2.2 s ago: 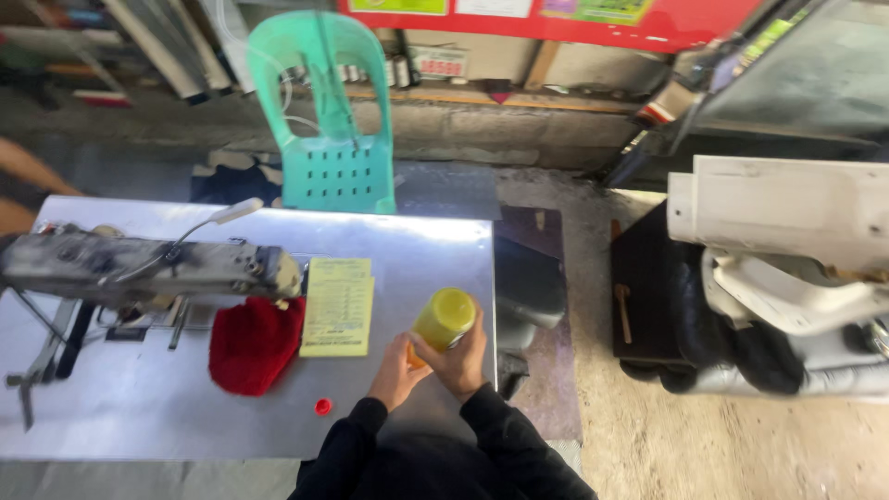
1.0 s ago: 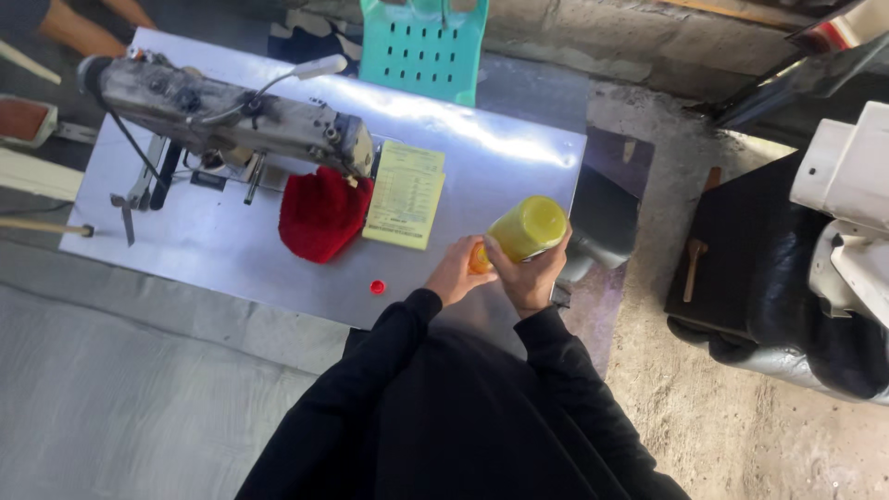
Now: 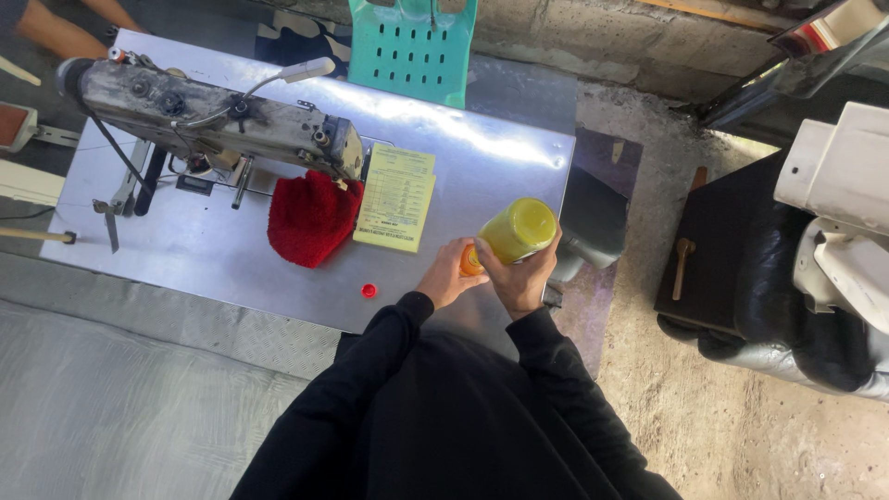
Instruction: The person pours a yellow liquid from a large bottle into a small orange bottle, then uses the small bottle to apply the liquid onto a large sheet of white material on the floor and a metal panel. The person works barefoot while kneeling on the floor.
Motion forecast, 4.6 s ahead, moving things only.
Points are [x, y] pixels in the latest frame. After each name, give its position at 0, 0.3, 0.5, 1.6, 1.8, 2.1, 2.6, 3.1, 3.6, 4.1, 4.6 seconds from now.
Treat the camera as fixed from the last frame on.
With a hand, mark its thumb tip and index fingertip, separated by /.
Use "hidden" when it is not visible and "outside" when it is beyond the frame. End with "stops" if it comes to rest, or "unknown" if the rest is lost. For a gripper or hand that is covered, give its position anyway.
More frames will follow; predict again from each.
large bottle of yellow liquid: [518, 232] [519, 231] [519, 231] [520, 230] [520, 229] [521, 229] [526, 228] [581, 221] [592, 229] [579, 233] [613, 276]
small orange bottle: [471, 260] [472, 260] [473, 259] [473, 259] [473, 258] [473, 258] [475, 258] [500, 254] [508, 258] [511, 256] [473, 239]
left hand: [487, 279]/[477, 243] [486, 279]/[478, 242] [486, 280]/[479, 241] [486, 280]/[478, 242] [486, 280]/[478, 242] [486, 279]/[478, 242] [491, 277]/[482, 243] [511, 279]/[499, 246] [515, 285]/[502, 247] [510, 280]/[495, 253] [487, 258]/[471, 227]
right hand: [479, 241]/[534, 210] [479, 242]/[536, 209] [479, 242]/[536, 212] [480, 240]/[533, 212] [480, 241]/[534, 212] [482, 240]/[535, 212] [491, 237]/[542, 210] [575, 214]/[608, 197] [591, 219]/[618, 204] [601, 221]/[589, 215] [641, 264]/[595, 256]

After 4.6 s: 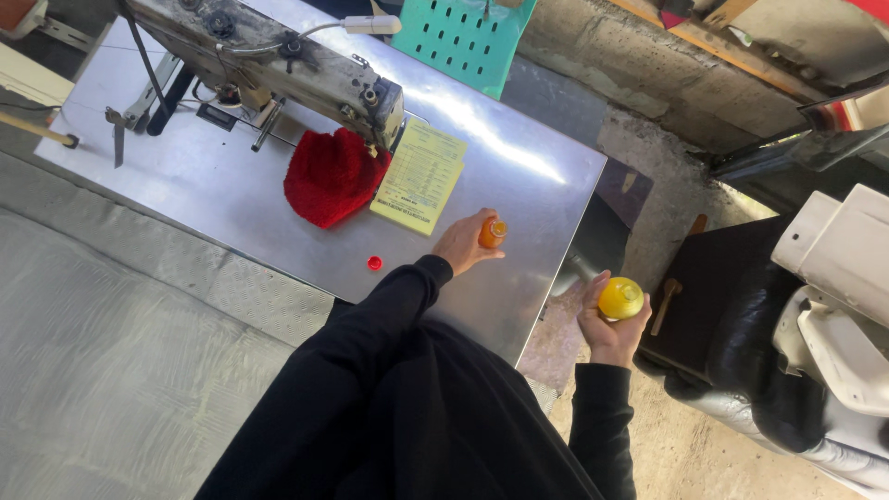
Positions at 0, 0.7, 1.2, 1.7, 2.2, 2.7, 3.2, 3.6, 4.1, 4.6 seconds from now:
large bottle of yellow liquid: [620, 299] [583, 300] [569, 306] [547, 299] [539, 304] [558, 271] [542, 210] stops
small orange bottle: [492, 233] [484, 237] [484, 237] [484, 237] [484, 237] [484, 237] [484, 237] [484, 237] [507, 246] [419, 379]
red bottle cap: [374, 262] [374, 262] [374, 262] [374, 262] [374, 262] [374, 262] [388, 250] [399, 240] [499, 232] hidden
white bottle cap: hidden [459, 239] [488, 260] [532, 292] [523, 292] [560, 272] [560, 196] [563, 198] [563, 198] hidden
left hand: [502, 255]/[492, 221] [387, 266]/[380, 243] [463, 239]/[457, 237] [526, 300]/[531, 280] [516, 307]/[523, 290] [469, 283]/[464, 265] [392, 257]/[392, 250] [405, 241]/[399, 237] [508, 240]/[505, 224] [458, 273]/[452, 268]
right hand: [649, 293]/[606, 276] [614, 290]/[574, 281] [599, 296]/[563, 290] [575, 285]/[542, 280] [569, 293]/[547, 291] [580, 255]/[559, 253] [550, 193]/[525, 203] [546, 225]/[518, 230] [484, 243]/[497, 226] [448, 277]/[452, 255]

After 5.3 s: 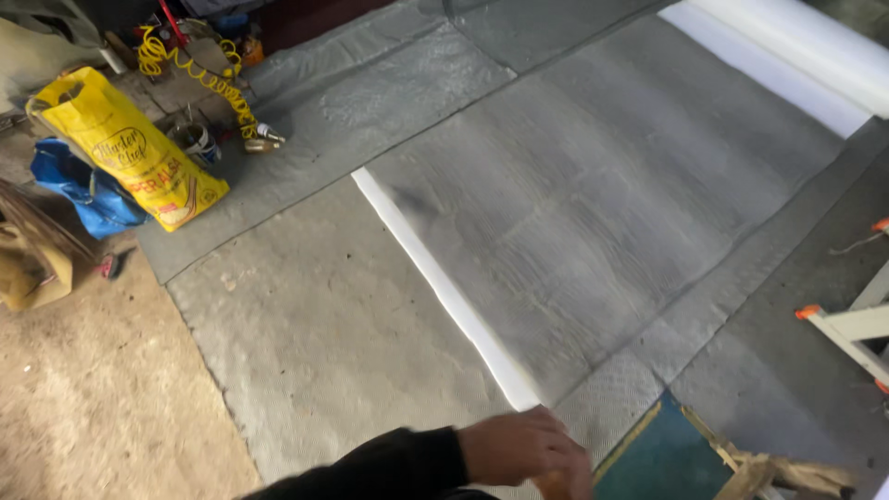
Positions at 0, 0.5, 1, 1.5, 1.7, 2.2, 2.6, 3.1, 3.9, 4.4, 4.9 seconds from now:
small orange bottle: [553, 485] [461, 249] [395, 80] outside outside outside outside hidden hidden hidden hidden
red bottle cap: hidden hidden [399, 61] outside outside outside outside outside outside outside outside
right hand: [519, 444]/[531, 416] [383, 273]/[388, 253] [382, 103]/[397, 92] outside outside outside outside outside outside outside outside

